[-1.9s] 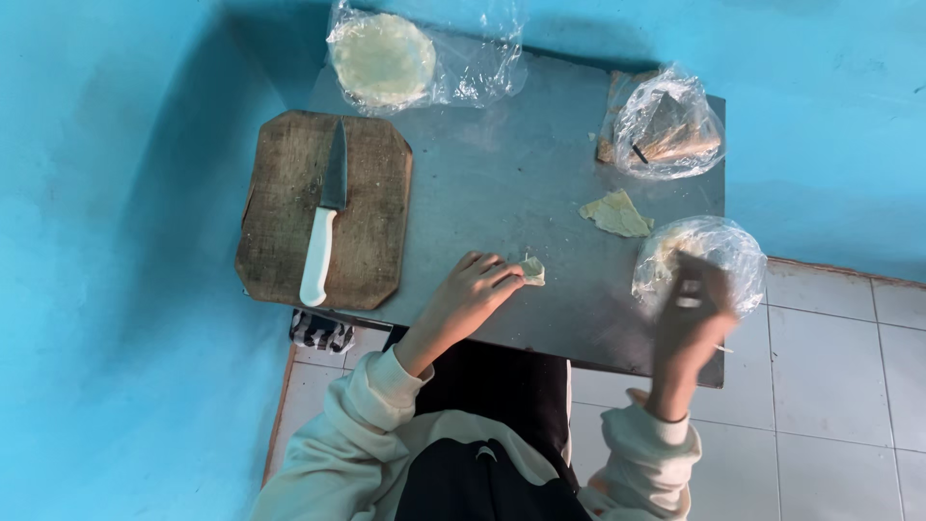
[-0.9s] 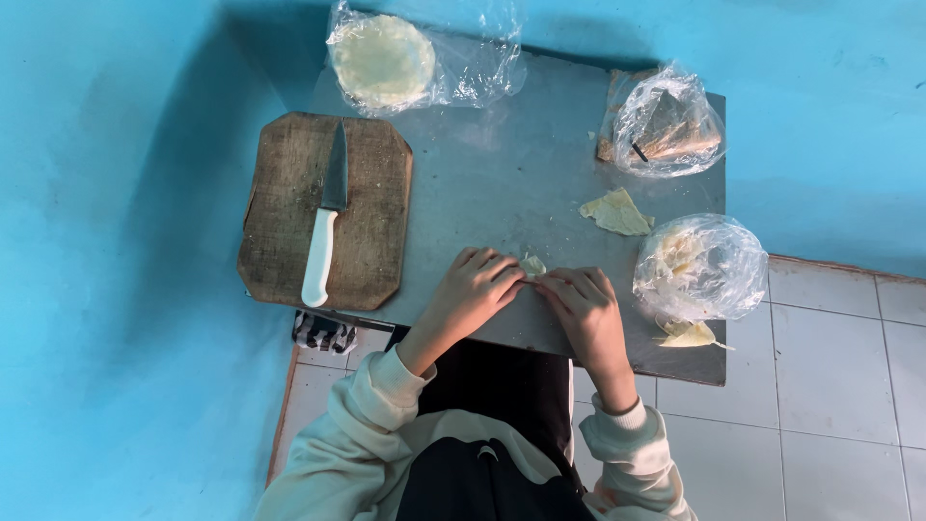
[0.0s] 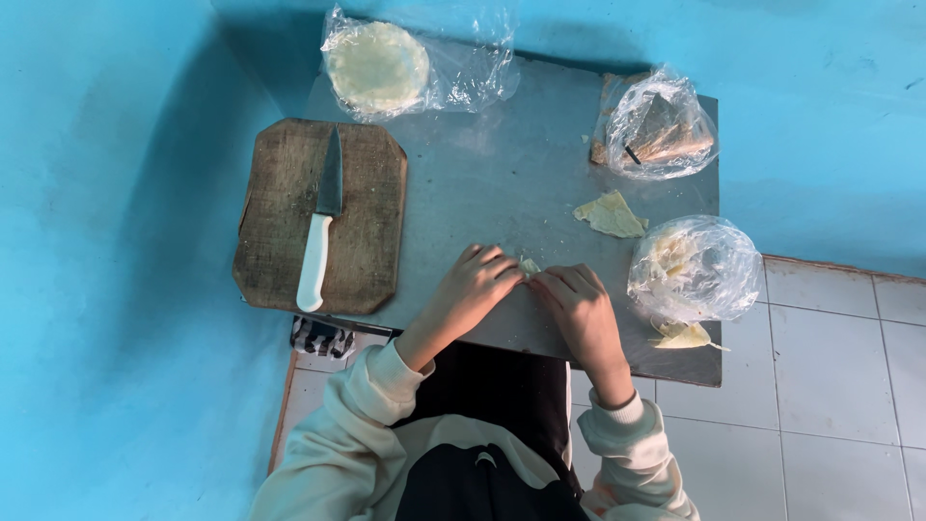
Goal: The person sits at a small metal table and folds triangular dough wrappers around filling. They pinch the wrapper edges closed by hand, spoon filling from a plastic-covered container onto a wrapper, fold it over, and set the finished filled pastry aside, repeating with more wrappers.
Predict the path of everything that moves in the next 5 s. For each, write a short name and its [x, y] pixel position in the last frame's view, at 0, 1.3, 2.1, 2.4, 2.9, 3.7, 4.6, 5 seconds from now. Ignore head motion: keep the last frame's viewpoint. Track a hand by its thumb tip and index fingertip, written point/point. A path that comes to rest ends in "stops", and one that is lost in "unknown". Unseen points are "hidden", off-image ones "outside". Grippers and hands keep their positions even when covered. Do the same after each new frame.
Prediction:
left hand: [513, 284]/[519, 275] [519, 277]/[519, 271] [520, 276]/[519, 267] [522, 273]/[519, 268] [522, 272]/[520, 256] [523, 266]/[518, 258] [521, 261]/[517, 252] [515, 260]/[517, 250]
right hand: [535, 289]/[539, 276] [534, 285]/[538, 272] [535, 275]/[534, 263] [543, 263]/[541, 250] [537, 274]/[538, 260] [540, 273]/[534, 258] stops

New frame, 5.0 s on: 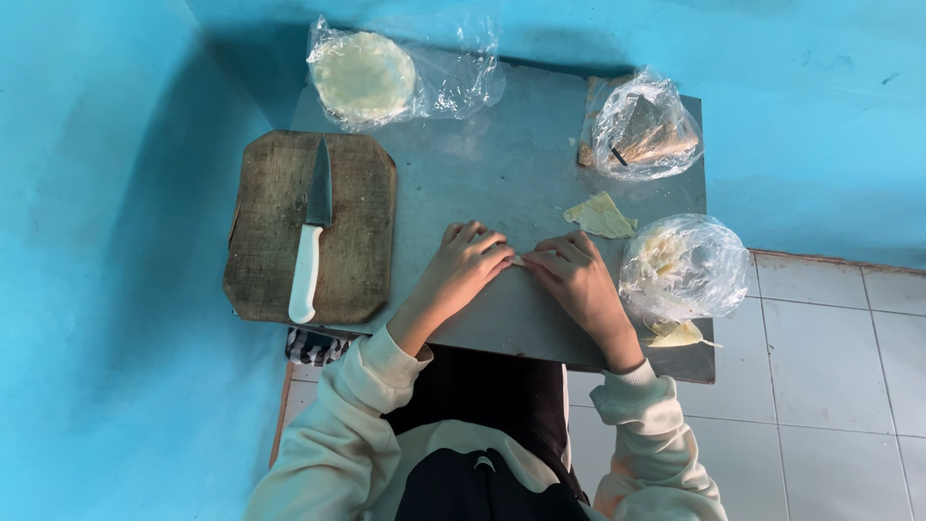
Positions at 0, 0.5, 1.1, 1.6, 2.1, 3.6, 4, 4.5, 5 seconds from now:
left hand: [508, 265]/[509, 254] [508, 261]/[508, 252] [509, 259]/[510, 242] [520, 263]/[517, 249] [532, 271]/[528, 246] [505, 268]/[510, 265] [507, 268]/[510, 267] [525, 280]/[527, 273] [528, 268]/[529, 266]
right hand: [532, 270]/[529, 256] [542, 272]/[531, 256] [541, 268]/[529, 248] [530, 272]/[531, 241] [561, 410]/[548, 423] [567, 370]/[555, 375] [568, 373]/[561, 379] [576, 415]/[576, 419] [599, 200]/[607, 179]

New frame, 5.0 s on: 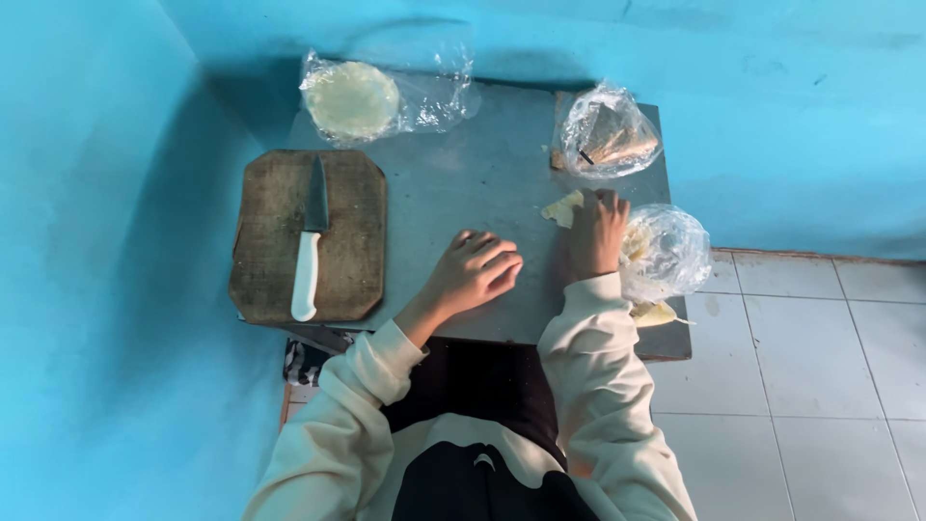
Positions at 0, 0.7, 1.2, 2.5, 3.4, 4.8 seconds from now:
triangular dough wrapper: [567, 208] [569, 210] [573, 200] [515, 261] [522, 278] [511, 252]
left hand: [514, 265]/[514, 262] [516, 273]/[514, 270] [516, 272]/[517, 268] [494, 264]/[511, 261] [509, 289]/[504, 286] [506, 274]/[528, 267]
right hand: [575, 199]/[580, 180] [580, 194]/[580, 187] [590, 179]/[593, 171] [545, 288]/[554, 258] [543, 299]/[554, 294] [531, 273]/[548, 254]

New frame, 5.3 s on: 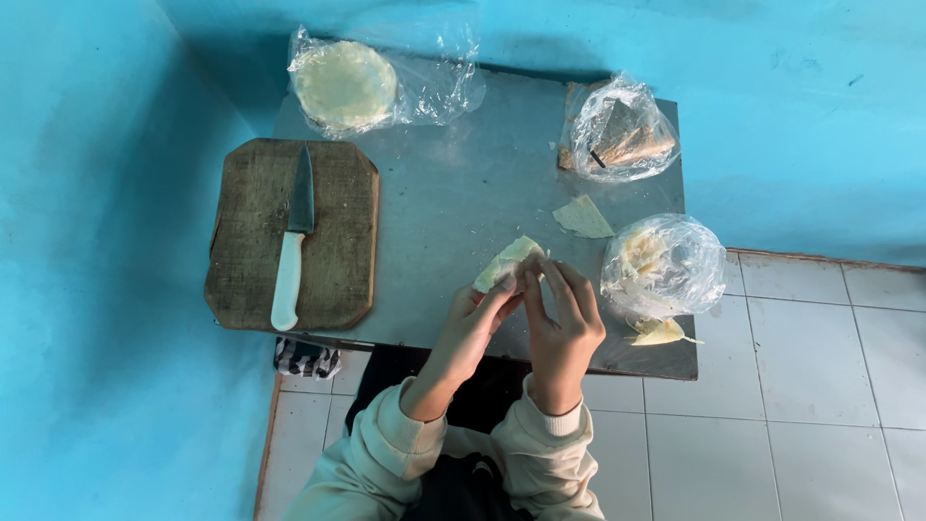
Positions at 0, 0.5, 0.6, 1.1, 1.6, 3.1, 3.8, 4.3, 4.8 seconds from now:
triangular dough wrapper: [509, 263] [517, 274] [521, 281] [530, 294] [533, 305] [486, 250] [415, 258] [428, 245] [505, 242]
left hand: [506, 280]/[529, 267] [521, 292]/[530, 298] [525, 302]/[525, 307] [529, 305]/[536, 295] [528, 309]/[528, 305] [486, 261]/[484, 249] [404, 274]/[397, 259] [421, 257]/[410, 240] [475, 260]/[499, 239]
right hand: [533, 275]/[548, 261] [540, 276]/[555, 265] [539, 285]/[548, 273] [561, 282]/[568, 274] [573, 284]/[578, 276] [514, 280]/[528, 267] [397, 282]/[383, 268] [478, 263]/[451, 249] [503, 270]/[508, 252]

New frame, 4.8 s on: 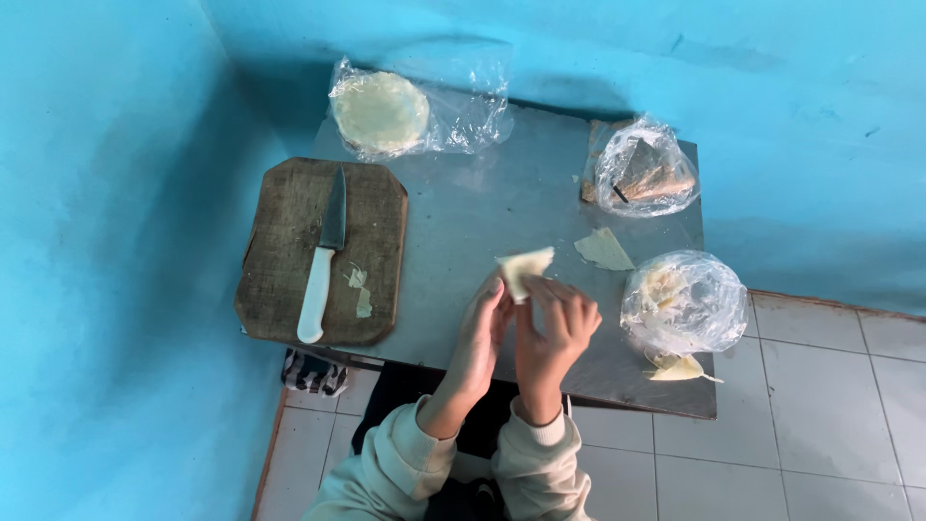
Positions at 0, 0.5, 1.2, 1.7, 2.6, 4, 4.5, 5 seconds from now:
triangular dough wrapper: [525, 269] [518, 301] [531, 310] [551, 313] [526, 313] stops
left hand: [495, 285]/[519, 266] [523, 313]/[541, 288] [509, 306]/[492, 298] [529, 322]/[508, 309] [501, 315]/[497, 304] stops
right hand: [522, 297]/[529, 279] [546, 303]/[556, 280] [548, 308]/[558, 291] [577, 315]/[584, 299] [634, 307]/[648, 296] [628, 299]/[653, 299] [566, 329]/[534, 295] [562, 328]/[525, 292]

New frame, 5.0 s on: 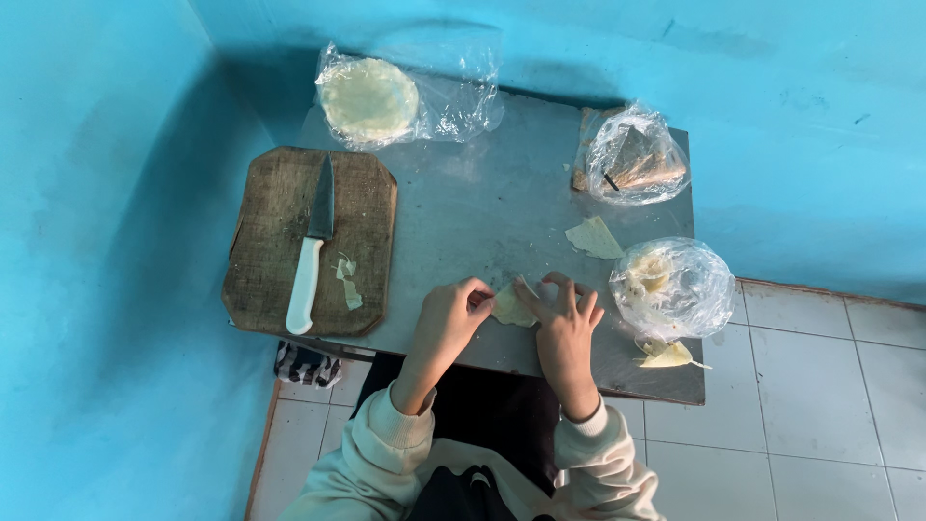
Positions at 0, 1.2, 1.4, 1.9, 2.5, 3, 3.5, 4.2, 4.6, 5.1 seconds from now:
small dark spoon: [611, 181] [611, 181] [616, 174] [618, 168] [652, 161] [585, 261] [551, 292] [542, 313] stops
left hand: [493, 299]/[490, 294] [505, 303]/[499, 292] [507, 301]/[497, 294] [508, 302]/[499, 296] [501, 302]/[495, 295] [501, 301]/[497, 301] [518, 298]/[512, 295] stops
right hand: [553, 317]/[517, 281] [613, 195]/[633, 175] [612, 172]/[610, 162] [633, 145]/[622, 142] [691, 141]/[674, 144] [635, 249]/[615, 254] [583, 280]/[570, 283] [555, 314]/[555, 312] [550, 318]/[552, 314] [564, 312]/[563, 308]

